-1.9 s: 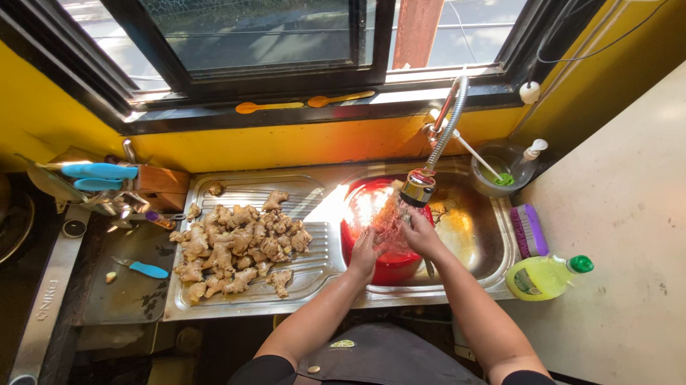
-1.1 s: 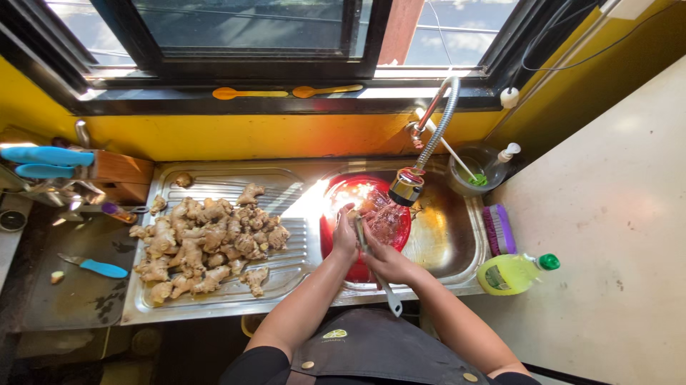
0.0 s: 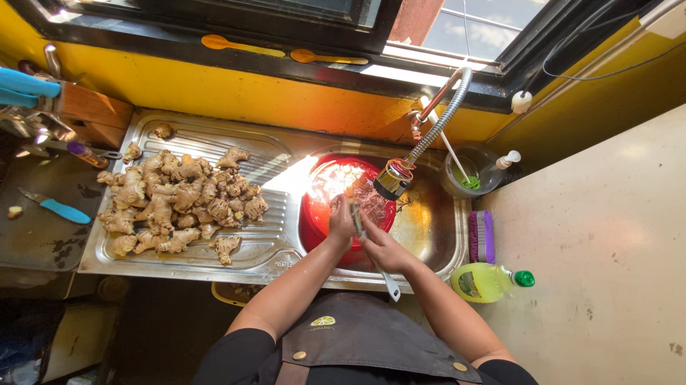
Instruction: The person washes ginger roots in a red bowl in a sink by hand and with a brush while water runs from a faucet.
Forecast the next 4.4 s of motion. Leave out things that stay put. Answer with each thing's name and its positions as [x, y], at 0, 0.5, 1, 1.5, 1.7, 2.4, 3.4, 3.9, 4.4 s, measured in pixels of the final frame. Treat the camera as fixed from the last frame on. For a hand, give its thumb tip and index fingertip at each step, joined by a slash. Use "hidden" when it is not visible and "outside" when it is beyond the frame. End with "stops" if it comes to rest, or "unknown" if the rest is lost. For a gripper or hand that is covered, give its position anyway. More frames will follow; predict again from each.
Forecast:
scrub brush with long grey handle: [370, 248] [373, 246] [373, 226] [380, 215] [372, 224] [364, 215] [312, 206] [327, 232] [329, 256]
small ginger piece: [350, 205] [343, 203] [334, 201] [334, 208] [333, 204] [328, 205] [140, 260] [108, 242] [108, 242]
left hand: [343, 199]/[351, 199] [367, 220]/[361, 201] [324, 195]/[338, 197] [327, 202]/[342, 206] [327, 192]/[343, 201] [314, 190]/[333, 209] [158, 260]/[147, 251] [210, 247]/[208, 239] [303, 219]/[308, 198]
right hand: [361, 241]/[360, 209] [365, 234]/[374, 204] [367, 230]/[368, 207] [375, 219]/[372, 206] [373, 231]/[367, 216] [367, 226]/[360, 212] [304, 214]/[301, 205] [322, 238]/[323, 229] [328, 262]/[330, 249]

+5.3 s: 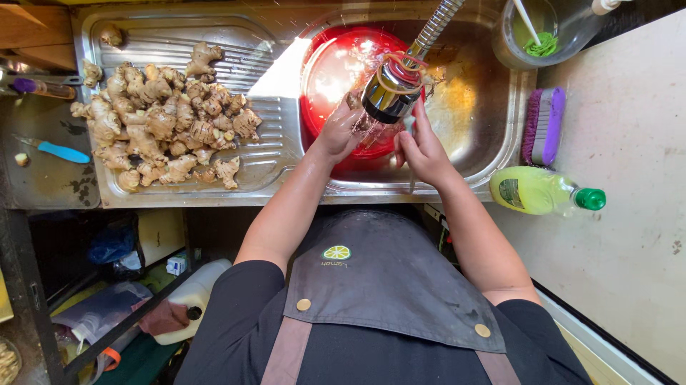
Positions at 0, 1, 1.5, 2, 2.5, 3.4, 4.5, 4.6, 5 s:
scrub brush with long grey handle: [408, 128] [401, 146] [383, 156] [382, 162] [405, 134] [389, 124] [422, 129] [395, 138] [384, 134]
knobby ginger root: [358, 109] hidden hidden hidden hidden hidden [391, 106] [382, 111] [366, 99]
left hand: [362, 107]/[368, 88] [383, 120]/[387, 107] [351, 110]/[361, 97] [339, 90]/[359, 83] [346, 101]/[360, 94] [369, 111]/[372, 96] [384, 98]/[390, 81] [385, 104]/[385, 89] [333, 90]/[351, 82]
right hand: [403, 134]/[415, 96] [395, 148]/[402, 108] [382, 157]/[387, 115] [385, 169]/[383, 123] [404, 140]/[394, 116] [400, 137]/[390, 114] [417, 144]/[427, 103] [397, 145]/[401, 103] [378, 140]/[372, 118]

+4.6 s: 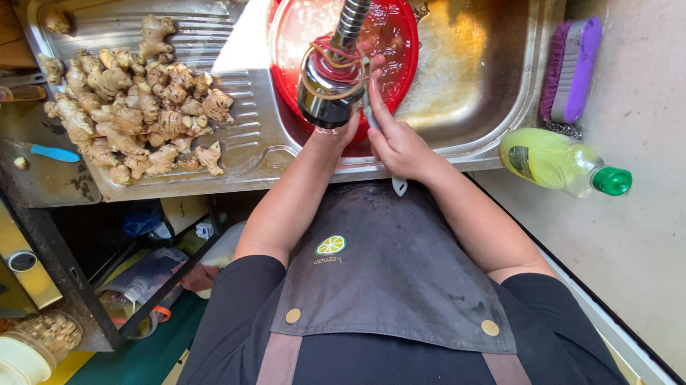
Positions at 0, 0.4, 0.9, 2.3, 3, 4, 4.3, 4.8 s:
scrub brush with long grey handle: [372, 120] [361, 114] [364, 121] [375, 95] [379, 100] [373, 92] [333, 128] [354, 104]
knobby ginger root: [356, 83] [334, 70] [306, 54] [307, 59] [304, 80] [303, 106] hidden hidden
left hand: [356, 77]/[358, 51] [294, 63]/[317, 45] [315, 54]/[336, 41] [319, 64]/[321, 47] [285, 52]/[317, 42] [285, 74]/[310, 61] [306, 71]/[322, 58] [299, 71]/[316, 52]
right hand: [375, 128]/[375, 74] [352, 122]/[344, 93] [364, 124]/[367, 70] [373, 112]/[377, 66] [381, 106]/[367, 79] [380, 99]/[364, 74] [342, 129]/[330, 88] [357, 122]/[355, 72]

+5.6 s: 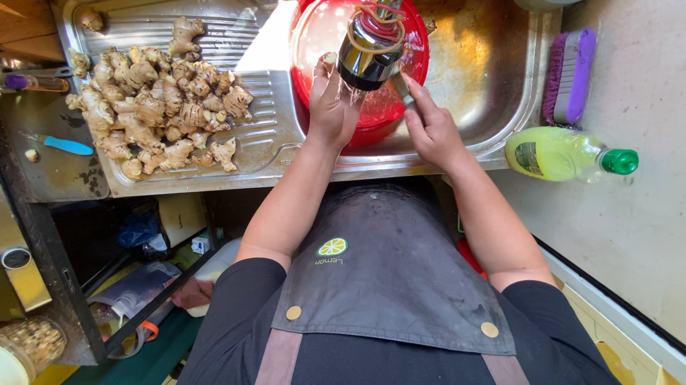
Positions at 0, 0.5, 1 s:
scrub brush with long grey handle: [407, 99] [405, 110] [385, 115]
knobby ginger root: [334, 68] [349, 91] [346, 94]
left hand: [333, 61]/[339, 47] [328, 69]/[354, 55] [318, 72]/[350, 59]
right hand: [408, 115]/[408, 77] [408, 119]/[397, 89] [396, 119]/[386, 95]

